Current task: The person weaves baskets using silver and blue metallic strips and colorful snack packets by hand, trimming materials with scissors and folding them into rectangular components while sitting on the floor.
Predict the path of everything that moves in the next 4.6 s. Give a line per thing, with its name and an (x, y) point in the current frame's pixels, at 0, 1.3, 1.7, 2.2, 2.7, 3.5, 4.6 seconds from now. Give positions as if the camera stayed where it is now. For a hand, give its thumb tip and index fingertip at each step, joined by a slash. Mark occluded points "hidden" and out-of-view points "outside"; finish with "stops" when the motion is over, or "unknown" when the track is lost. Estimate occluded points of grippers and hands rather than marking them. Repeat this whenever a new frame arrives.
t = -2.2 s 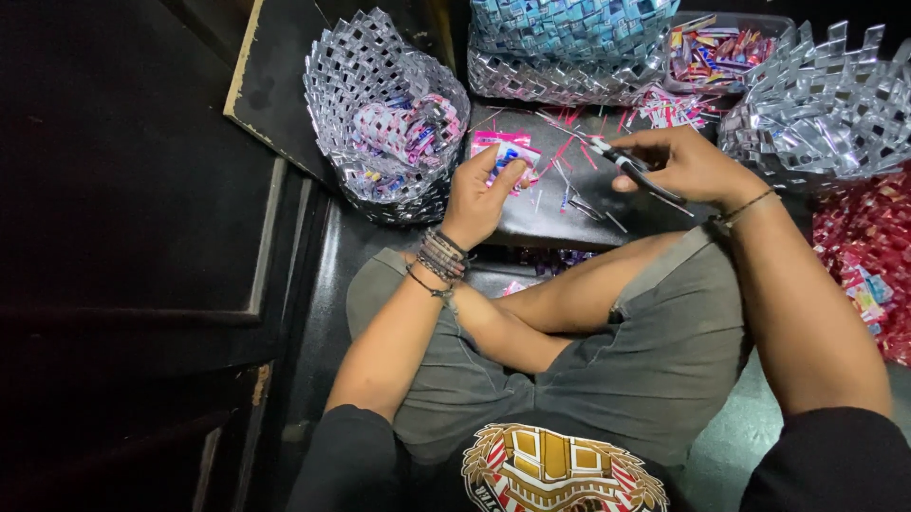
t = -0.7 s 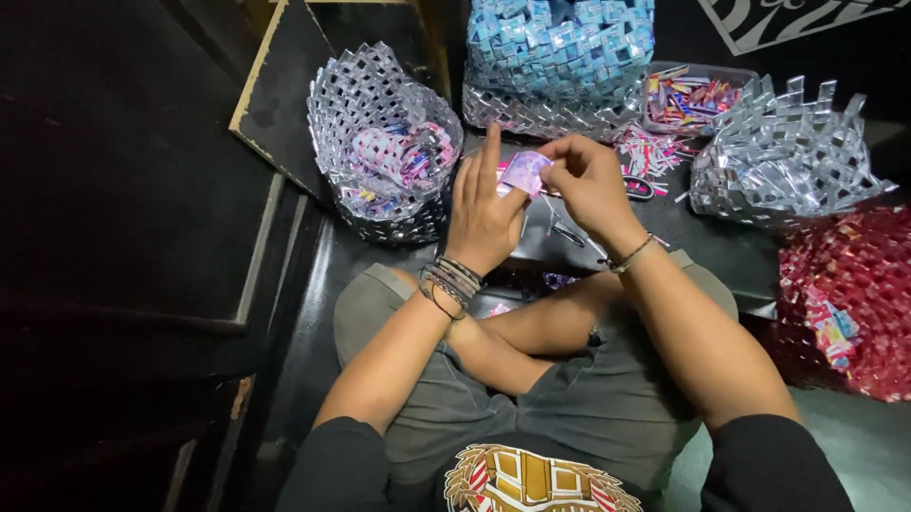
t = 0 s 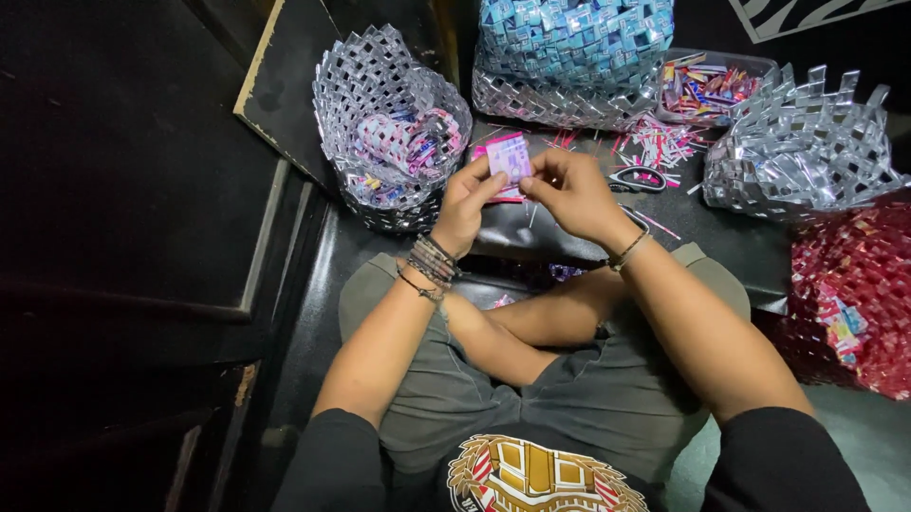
black-handled scissors: (615, 181) (594, 188) (597, 181) (591, 178) (582, 189) (578, 189) (592, 186)
pink and silver foil packet: (508, 156) (498, 173) (502, 171) (503, 171) stops
left hand: (505, 180)/(514, 162) (506, 176)/(504, 182) (505, 174)/(510, 177) (505, 175)/(509, 177) (507, 180)/(510, 185) (512, 183)/(514, 193) (508, 181)/(513, 182)
right hand: (526, 185)/(528, 181) (621, 212)/(618, 168) (627, 209)/(618, 169) (597, 213)/(589, 166) (593, 232)/(577, 184) (591, 229)/(578, 189) (611, 217)/(607, 179)

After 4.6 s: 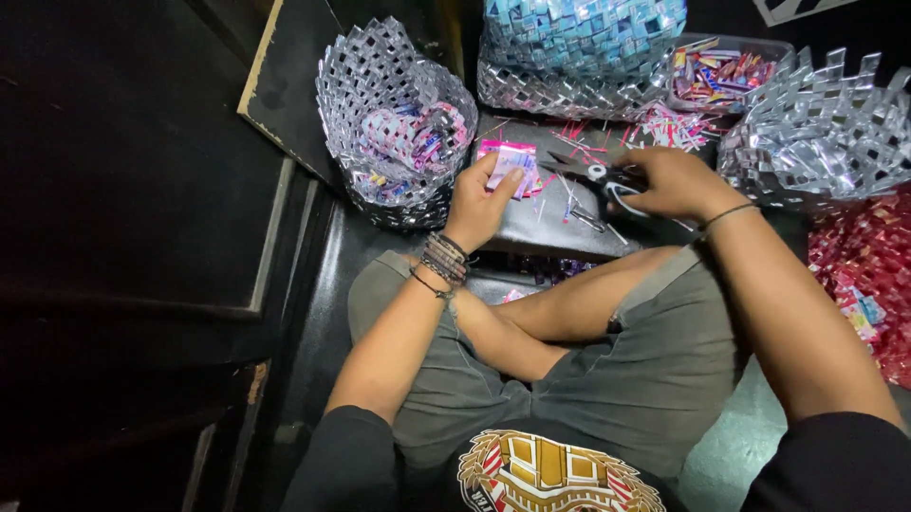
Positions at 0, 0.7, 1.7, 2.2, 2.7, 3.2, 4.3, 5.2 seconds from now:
black-handled scissors: (602, 176) (589, 172) (617, 145) stops
pink and silver foil packet: (514, 169) (523, 156) (557, 164) (550, 179) (582, 169) (562, 166) (567, 200) (558, 186)
left hand: (515, 173)/(520, 174) (535, 176)/(534, 154) (539, 177)/(515, 142) (536, 174)/(531, 162) (578, 181)/(580, 189) (548, 155)/(558, 152) (554, 151)/(565, 172) (552, 171)/(547, 203)
right hand: (621, 207)/(617, 168) (590, 175)/(599, 164) (570, 174)/(570, 193) (551, 205)/(565, 166) (594, 158)/(590, 143) (571, 178)/(568, 179) (598, 189)/(582, 133) (601, 191)/(577, 130)

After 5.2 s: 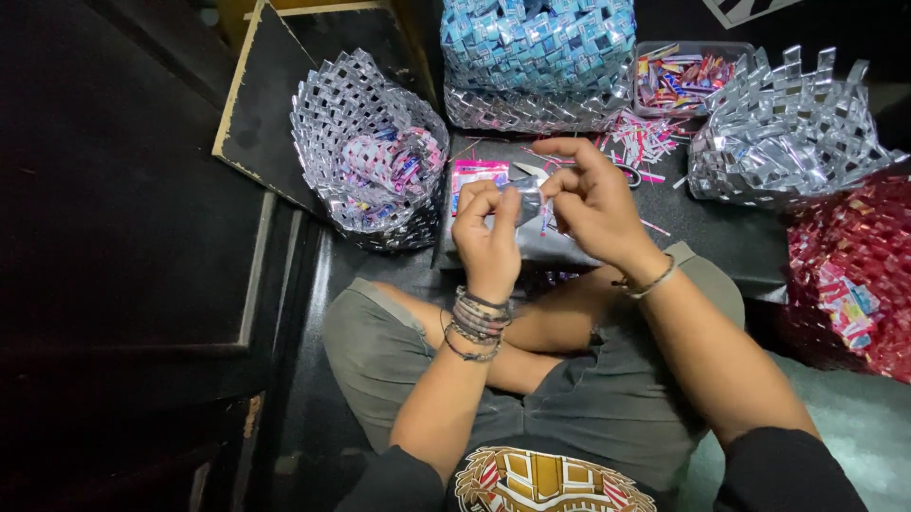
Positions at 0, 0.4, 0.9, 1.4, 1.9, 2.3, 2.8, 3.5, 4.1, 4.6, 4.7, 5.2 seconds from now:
pink and silver foil packet: (524, 202) (530, 190) (528, 192) (518, 204) (500, 197) (525, 192) (523, 192) (520, 204) (509, 204) (519, 211) (512, 209) (509, 209)
left hand: (515, 189)/(514, 219) (530, 200)/(533, 188) (511, 190)/(534, 198) (493, 190)/(518, 200) (480, 179)/(515, 195) (534, 200)/(542, 178) (521, 197)/(540, 206) (492, 194)/(511, 205) (482, 201)/(502, 192) (506, 205)/(522, 216) (495, 204)/(515, 210) (488, 204)/(509, 201)
right hand: (567, 203)/(538, 145) (548, 197)/(545, 127) (534, 216)/(535, 132) (544, 206)/(515, 152) (568, 158)/(548, 118) (539, 198)/(539, 148) (535, 204)/(527, 149) (541, 198)/(506, 153) (548, 201)/(514, 159) (550, 206)/(520, 161) (557, 207)/(529, 155) (541, 207)/(520, 161)

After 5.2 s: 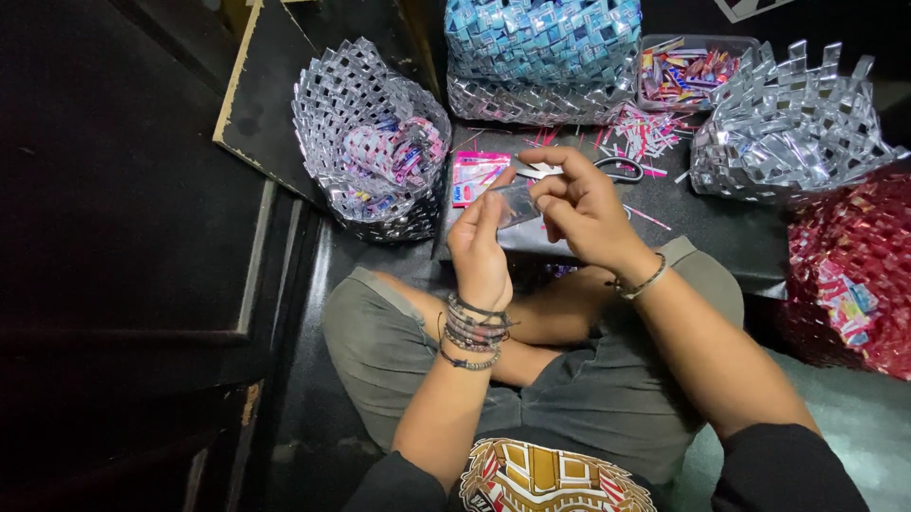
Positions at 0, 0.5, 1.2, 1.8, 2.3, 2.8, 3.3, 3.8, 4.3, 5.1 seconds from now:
pink and silver foil packet: (515, 203) (506, 192) (519, 205) (531, 192) (538, 191) (535, 208) (535, 210) (525, 209) (529, 188) (539, 192)
left hand: (494, 198)/(515, 196) (480, 193)/(494, 177) (521, 210)/(522, 207) (528, 212)/(516, 196) (532, 200)/(522, 179) (531, 203)/(527, 184) (519, 205)/(523, 208) (512, 211)/(516, 193) (505, 195)/(505, 177) (531, 198)/(528, 183)
right hand: (548, 202)/(527, 155) (527, 208)/(517, 147) (539, 219)/(522, 176) (531, 201)/(536, 186) (541, 203)/(542, 184) (538, 212)/(547, 206) (539, 210)/(560, 217) (526, 209)/(532, 207) (535, 198)/(541, 188) (542, 196)/(546, 187)

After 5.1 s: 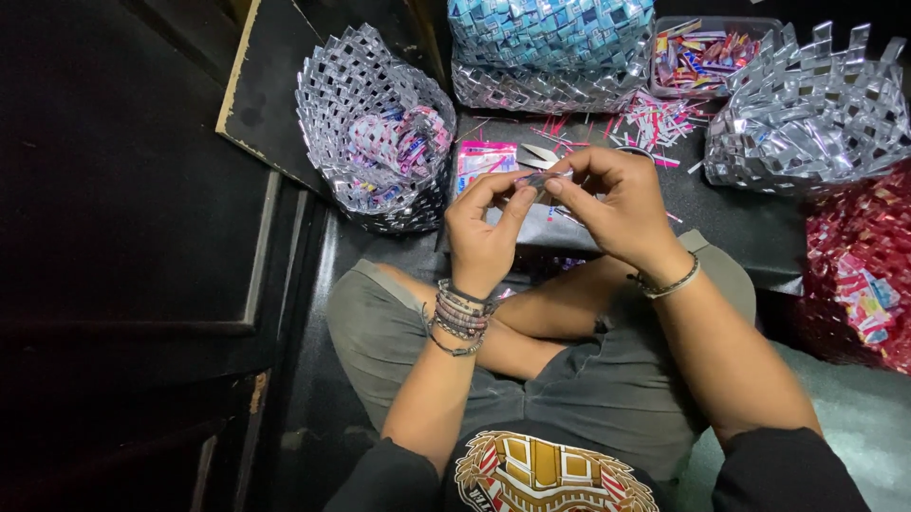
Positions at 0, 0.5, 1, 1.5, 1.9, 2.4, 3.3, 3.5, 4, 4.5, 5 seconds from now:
pink and silver foil packet: (544, 182) (541, 178) (543, 193) (547, 187) (551, 188) (551, 193) (556, 186) (556, 179) (561, 176) stops
left hand: (535, 187)/(532, 173) (517, 176)/(521, 176) (533, 190)/(525, 190) (531, 183)/(532, 185) (537, 184)/(537, 177) (523, 186)/(532, 172) (537, 181)/(538, 173) (542, 182)/(542, 173) (551, 176)/(550, 171) (545, 173)/(541, 174) (545, 174)/(539, 175)
right hand: (547, 186)/(551, 176) (570, 166)/(557, 137) (553, 194)/(559, 168) (570, 172)/(565, 156) (556, 187)/(549, 175) (570, 183)/(556, 168) (581, 184)/(565, 180) (578, 178)/(561, 157) (564, 171)/(567, 174) (577, 155)/(578, 175) (558, 172)/(568, 181)

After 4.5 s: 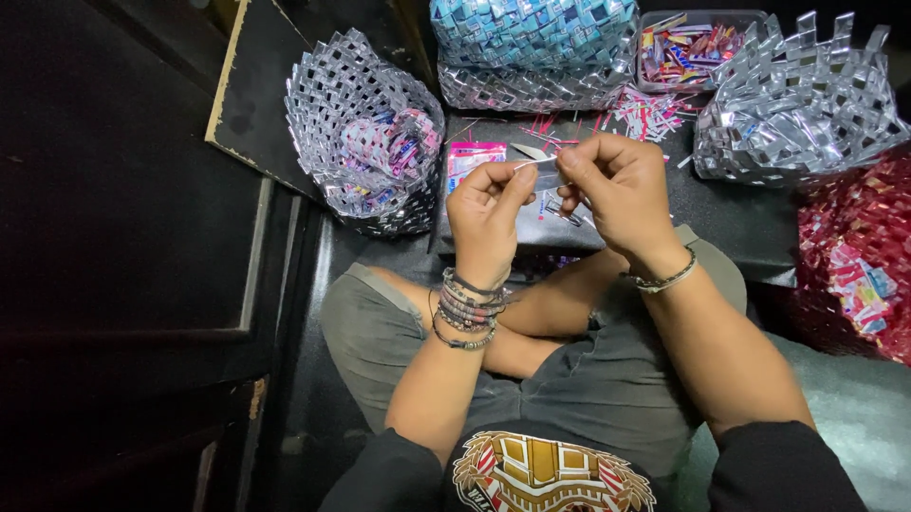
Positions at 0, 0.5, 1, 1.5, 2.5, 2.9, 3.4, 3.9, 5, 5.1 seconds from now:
left hand: (532, 170)/(529, 171) (533, 172)/(527, 173) (543, 166)/(546, 171) (546, 170)/(543, 179) (542, 176)/(545, 184) (519, 171)/(535, 193) (542, 167)/(544, 178) (560, 161)/(561, 170) (502, 156)/(518, 174) (500, 151)/(512, 172)
right hand: (564, 152)/(567, 172) (546, 170)/(557, 178) (559, 158)/(556, 180) (568, 153)/(559, 186) (581, 136)/(579, 192) (553, 156)/(555, 177) (565, 153)/(567, 174) (578, 145)/(572, 176) (570, 153)/(551, 171) (549, 172)/(547, 125)

